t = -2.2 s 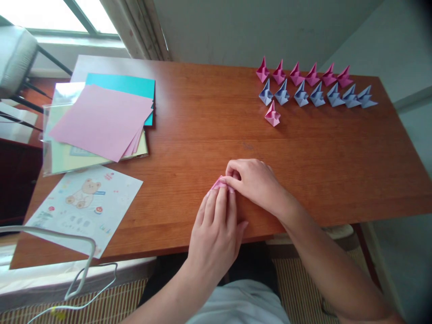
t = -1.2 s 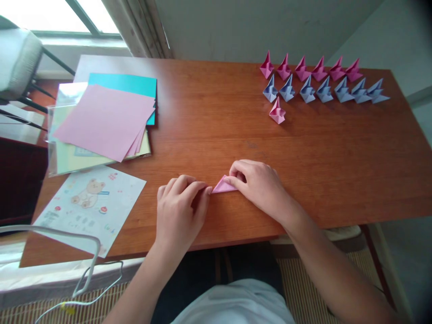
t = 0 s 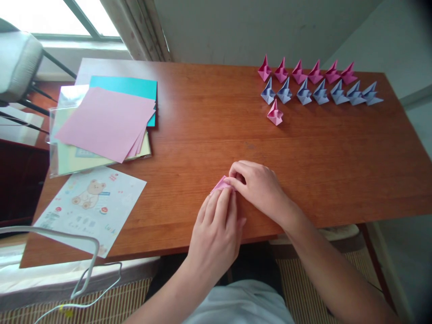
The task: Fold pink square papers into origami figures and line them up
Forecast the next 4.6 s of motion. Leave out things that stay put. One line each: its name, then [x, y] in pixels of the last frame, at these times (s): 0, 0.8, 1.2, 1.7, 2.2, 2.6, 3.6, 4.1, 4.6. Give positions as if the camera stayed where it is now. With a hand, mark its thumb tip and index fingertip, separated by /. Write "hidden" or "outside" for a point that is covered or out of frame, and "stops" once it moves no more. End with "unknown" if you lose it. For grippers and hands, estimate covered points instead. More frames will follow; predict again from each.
left hand: [238, 218]/[235, 191] [251, 227]/[233, 192] [253, 226]/[234, 191] [252, 226]/[234, 190] [257, 230]/[236, 190] [257, 231]/[238, 189] [237, 224]/[224, 192] [231, 223]/[220, 194] [223, 220]/[217, 194]
right hand: [228, 178]/[234, 183] [227, 178]/[234, 182] [227, 177]/[234, 182] [224, 178]/[225, 176] stops

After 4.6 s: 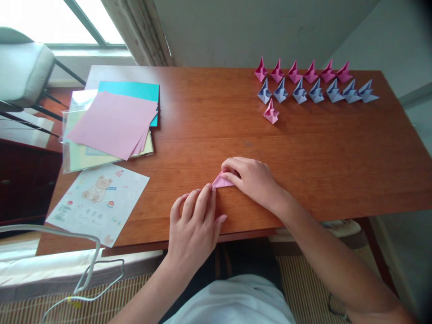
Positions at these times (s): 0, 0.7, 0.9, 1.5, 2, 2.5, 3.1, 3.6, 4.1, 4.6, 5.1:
folded light pink paper: [223, 181] [223, 181] [225, 179] [223, 176] [229, 189] [229, 193] [229, 195] [229, 187] [234, 187] [226, 193] [221, 194]
left hand: [221, 213]/[215, 189] [218, 211]/[213, 187] [216, 203]/[212, 185] [218, 197]/[218, 183] [228, 199]/[228, 202] [230, 201]/[229, 210] [228, 190]/[226, 203] [220, 188]/[225, 185] [228, 202]/[233, 177] [218, 197]/[229, 179] [216, 188]/[225, 179]
right hand: [223, 174]/[225, 175] [227, 173]/[227, 177] [241, 178]/[238, 184] [231, 171]/[229, 174] [238, 186]/[238, 178] [230, 196]/[229, 194] [235, 193]/[231, 188] [234, 190]/[228, 180] [238, 188]/[229, 184] [236, 193]/[225, 188] [239, 198]/[221, 192]

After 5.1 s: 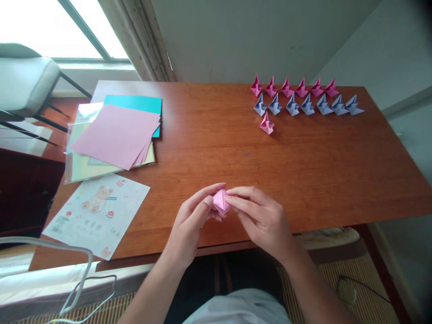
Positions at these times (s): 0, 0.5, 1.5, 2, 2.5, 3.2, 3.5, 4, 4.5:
folded light pink paper: [221, 202] [226, 201] [227, 201] [225, 204] [221, 199] [223, 198] [223, 196] [225, 192] [225, 191]
left hand: [217, 197]/[225, 188] [232, 204]/[228, 191] [239, 209]/[232, 217] [240, 209]/[235, 219] [234, 203]/[226, 212] [225, 197]/[225, 199] [218, 197]/[220, 194] [218, 204]/[226, 197] [218, 202]/[226, 197]
right hand: [239, 207]/[222, 201] [233, 197]/[229, 196] [230, 198]/[228, 201] [227, 197]/[226, 205] [224, 196]/[219, 200] [227, 194]/[222, 194] [226, 194]/[224, 192] [230, 193]/[224, 189] [233, 200]/[225, 196]

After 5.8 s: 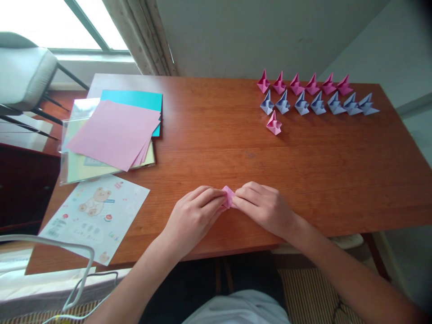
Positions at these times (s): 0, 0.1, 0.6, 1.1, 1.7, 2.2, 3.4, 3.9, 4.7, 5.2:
left hand: [224, 207]/[229, 202] [223, 206]/[229, 202] [224, 201]/[228, 200] [224, 200]/[228, 200] [222, 193]/[224, 190] [219, 192]/[223, 190] [227, 207]/[227, 201] [231, 206]/[229, 199] [227, 199]/[220, 196] [227, 198]/[220, 198]
right hand: [237, 205]/[230, 205] [236, 204]/[230, 205] [231, 201]/[226, 199] [233, 197]/[226, 198] [233, 192]/[230, 198] [232, 191]/[234, 200] [233, 206]/[231, 209] [230, 205]/[232, 200] [232, 197]/[231, 195] [232, 195]/[230, 198]

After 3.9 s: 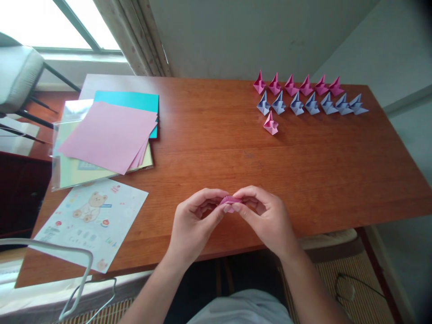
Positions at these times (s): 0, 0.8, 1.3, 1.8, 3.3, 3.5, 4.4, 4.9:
left hand: [232, 206]/[229, 199] [228, 199]/[220, 197] [228, 199]/[220, 199] [227, 198]/[219, 197] [242, 204]/[238, 214] [242, 206]/[235, 219] [237, 202]/[232, 215] [235, 200]/[232, 208]
right hand: [231, 205]/[232, 200] [232, 197]/[231, 196] [232, 195]/[230, 199] [231, 196]/[230, 199] [237, 197]/[241, 209] [237, 199]/[241, 211] [243, 193]/[245, 205] [235, 199]/[234, 206]

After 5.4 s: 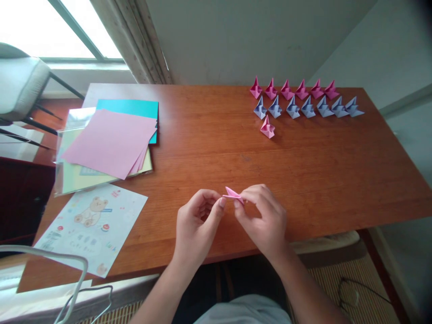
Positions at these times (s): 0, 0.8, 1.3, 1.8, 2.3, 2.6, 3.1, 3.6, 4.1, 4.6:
folded light pink paper: [234, 194] [227, 206] [229, 208] [229, 207] [232, 205] [230, 203] [225, 196] [227, 195] stops
left hand: [228, 199]/[224, 204] [228, 200]/[224, 204] [230, 206]/[230, 208] [230, 211]/[231, 207] [230, 210]/[235, 209] [234, 208]/[233, 204] [218, 199]/[222, 193] [219, 204]/[228, 197] stops
right hand: [238, 201]/[235, 203] [237, 213]/[228, 212] [234, 217]/[231, 214] [235, 215]/[235, 214] [232, 210]/[236, 208] [235, 205]/[234, 207] [235, 202]/[232, 203] [236, 200]/[228, 199] [236, 197]/[226, 193] [235, 198]/[227, 194]

